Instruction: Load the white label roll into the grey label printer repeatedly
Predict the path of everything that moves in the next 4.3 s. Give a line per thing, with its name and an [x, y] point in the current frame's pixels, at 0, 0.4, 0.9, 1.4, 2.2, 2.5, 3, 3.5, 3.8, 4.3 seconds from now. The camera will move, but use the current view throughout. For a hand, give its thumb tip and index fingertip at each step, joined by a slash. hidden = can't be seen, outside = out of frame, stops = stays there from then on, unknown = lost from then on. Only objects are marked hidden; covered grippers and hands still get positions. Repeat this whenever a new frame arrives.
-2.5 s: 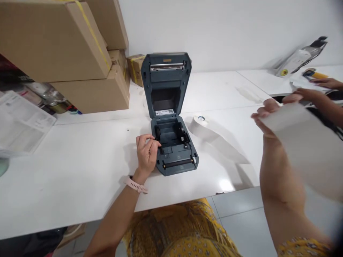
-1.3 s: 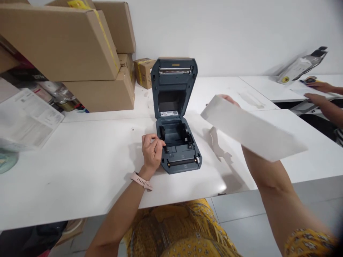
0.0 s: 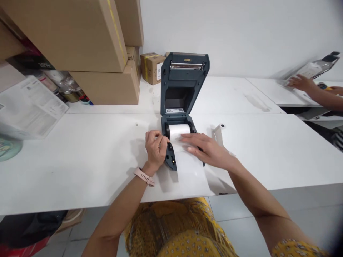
grey label printer: [180, 128] [180, 128] [180, 128] [180, 128] [186, 138] stops
left hand: [163, 137]/[169, 142] [164, 136]/[169, 142] [168, 138]/[171, 139] [188, 166]/[192, 158] [173, 186]/[181, 174] [179, 158]/[183, 142] [169, 176]/[169, 169] [194, 181]/[193, 191] [186, 192]/[189, 208] [182, 160]/[166, 123]
right hand: [187, 149]/[179, 142] [185, 162]/[175, 149] [185, 168]/[178, 150] [217, 126]/[209, 115] [200, 155]/[190, 143] [203, 158]/[190, 146] [203, 158]/[193, 147] [202, 158]/[190, 148] [203, 156]/[192, 143] [196, 147]/[188, 149]

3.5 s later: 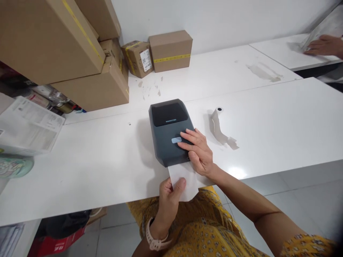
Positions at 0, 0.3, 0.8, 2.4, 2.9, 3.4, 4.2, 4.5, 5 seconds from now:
grey label printer: [171, 132] [170, 132] [170, 132] [173, 133] [166, 124] [164, 121] [160, 123] stops
wide white label roll: hidden hidden hidden hidden [168, 127] [168, 127] [168, 126] [171, 120] [196, 104]
left hand: [185, 176]/[187, 185] [172, 191]/[177, 205] [169, 157]/[143, 122] [155, 159]/[149, 124] [158, 144]/[150, 124] [159, 145]/[155, 127] [154, 144]/[160, 138] [153, 144]/[160, 138] [152, 142]/[160, 138]
right hand: [190, 152]/[175, 144] [190, 151]/[175, 139] [178, 143]/[175, 144] [205, 132]/[193, 117] [198, 74]/[182, 47] [177, 46]/[170, 28] [162, 137]/[158, 123] [173, 124]/[161, 107] [194, 106]/[196, 85]

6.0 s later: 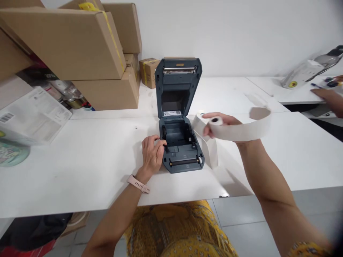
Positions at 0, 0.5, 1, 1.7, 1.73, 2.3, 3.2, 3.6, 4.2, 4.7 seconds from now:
small narrow paper roll: [215, 126] [174, 144] [175, 142] stops
left hand: [160, 146]/[166, 145] [161, 147]/[167, 144] [161, 147]/[167, 143] [161, 147]/[168, 143] [161, 147]/[168, 143] [163, 147]/[169, 143] [165, 147]/[171, 145] [164, 147]/[171, 144] [173, 158]/[177, 148] [179, 173]/[183, 163]
right hand: [220, 125]/[200, 119] [174, 146]/[166, 137] [170, 157]/[170, 136] [179, 157]/[172, 147] [179, 157]/[172, 147] [182, 159]/[172, 147] [184, 159]/[176, 147] [178, 146]/[175, 147] [176, 156]/[175, 147] [195, 55]/[192, 38]

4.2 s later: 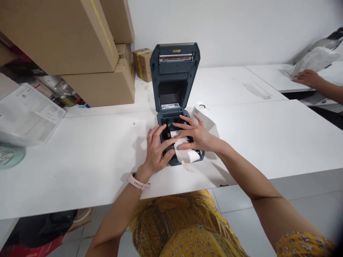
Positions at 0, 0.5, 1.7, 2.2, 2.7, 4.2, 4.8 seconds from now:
grey label printer: [175, 121] [175, 121] [179, 132] [180, 133] [183, 136] [177, 123] [176, 121]
left hand: [174, 151]/[177, 141] [180, 165]/[184, 155] [190, 176]/[191, 177] [187, 170]/[197, 183] [202, 169]/[196, 174] [166, 138]/[163, 124] [168, 142]/[174, 139]
right hand: [176, 148]/[174, 140] [192, 36]/[188, 17] [202, 155]/[186, 145] [204, 153]/[183, 144] [203, 153]/[185, 145] [195, 62]/[193, 35] [178, 130]/[173, 132]

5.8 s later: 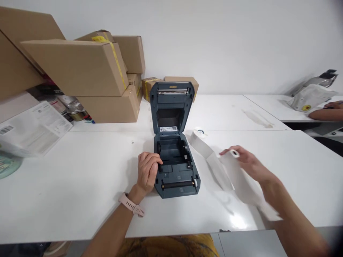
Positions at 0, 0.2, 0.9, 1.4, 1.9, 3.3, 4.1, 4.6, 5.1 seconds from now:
grey label printer: [173, 150] [173, 150] [173, 150] [173, 150] [173, 150] [173, 150] [173, 155] stops
wide white label roll: [198, 138] [198, 138] [200, 136] [174, 152] [169, 153] [169, 152] [170, 155] hidden hidden
small narrow paper roll: [232, 156] [214, 155] [212, 156] stops
left hand: [155, 163]/[162, 166] [155, 162]/[162, 166] [154, 163]/[162, 166] [152, 165]/[157, 160] [153, 165]/[156, 161] [161, 174]/[168, 171] [185, 208]/[186, 187] [188, 245]/[196, 241] [170, 184]/[172, 169]
right hand: [229, 168]/[220, 157] [213, 160]/[209, 152] [202, 137]/[198, 131] [179, 163]/[172, 147] [166, 163]/[162, 147] [172, 205]/[166, 175] unknown

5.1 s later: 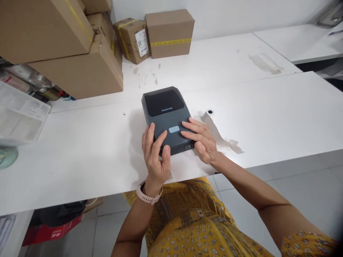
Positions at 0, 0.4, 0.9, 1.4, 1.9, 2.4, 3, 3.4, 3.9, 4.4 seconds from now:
grey label printer: [168, 120] [169, 120] [169, 120] [167, 121] [169, 122] [171, 123] [172, 123] [174, 121] [161, 107] [161, 108]
left hand: [166, 145]/[167, 131] [166, 149]/[166, 138] [181, 165]/[183, 171] [147, 158]/[156, 167] [144, 117]/[145, 112] [147, 124]/[146, 110] [147, 130]/[146, 112] [146, 127]/[147, 113] [152, 124]/[146, 112] [154, 125]/[149, 112]
right hand: [197, 143]/[178, 132] [191, 141]/[174, 132] [196, 139]/[181, 135] [175, 139]/[173, 133] [194, 142]/[186, 121] [206, 126]/[192, 115] [206, 127]/[194, 116] [210, 127]/[198, 113] outside/[173, 17] outside

